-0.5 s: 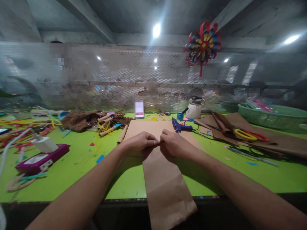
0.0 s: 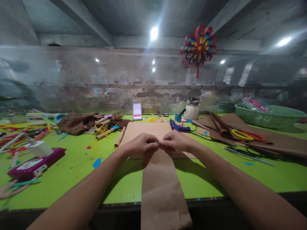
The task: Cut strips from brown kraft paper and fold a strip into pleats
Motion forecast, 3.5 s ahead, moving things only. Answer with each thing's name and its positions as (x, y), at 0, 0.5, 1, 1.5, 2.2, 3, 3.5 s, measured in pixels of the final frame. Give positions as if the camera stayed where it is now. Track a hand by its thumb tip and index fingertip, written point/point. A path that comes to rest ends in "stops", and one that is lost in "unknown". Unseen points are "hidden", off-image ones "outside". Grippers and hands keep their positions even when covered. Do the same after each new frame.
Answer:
brown kraft paper strip: (162, 187) (163, 183) (168, 184) (167, 179) (172, 177) (164, 175) (148, 172)
left hand: (159, 146)/(160, 148) (158, 145)/(157, 150) (160, 146)/(159, 149) (154, 147)/(153, 150) (157, 146)/(154, 151) (154, 144)/(150, 149) (151, 142)/(153, 144)
right hand: (159, 144)/(168, 152) (162, 144)/(166, 150) (161, 146)/(164, 151) (162, 145)/(165, 150) (163, 144)/(164, 149) (165, 146)/(165, 148) (164, 147)/(165, 150)

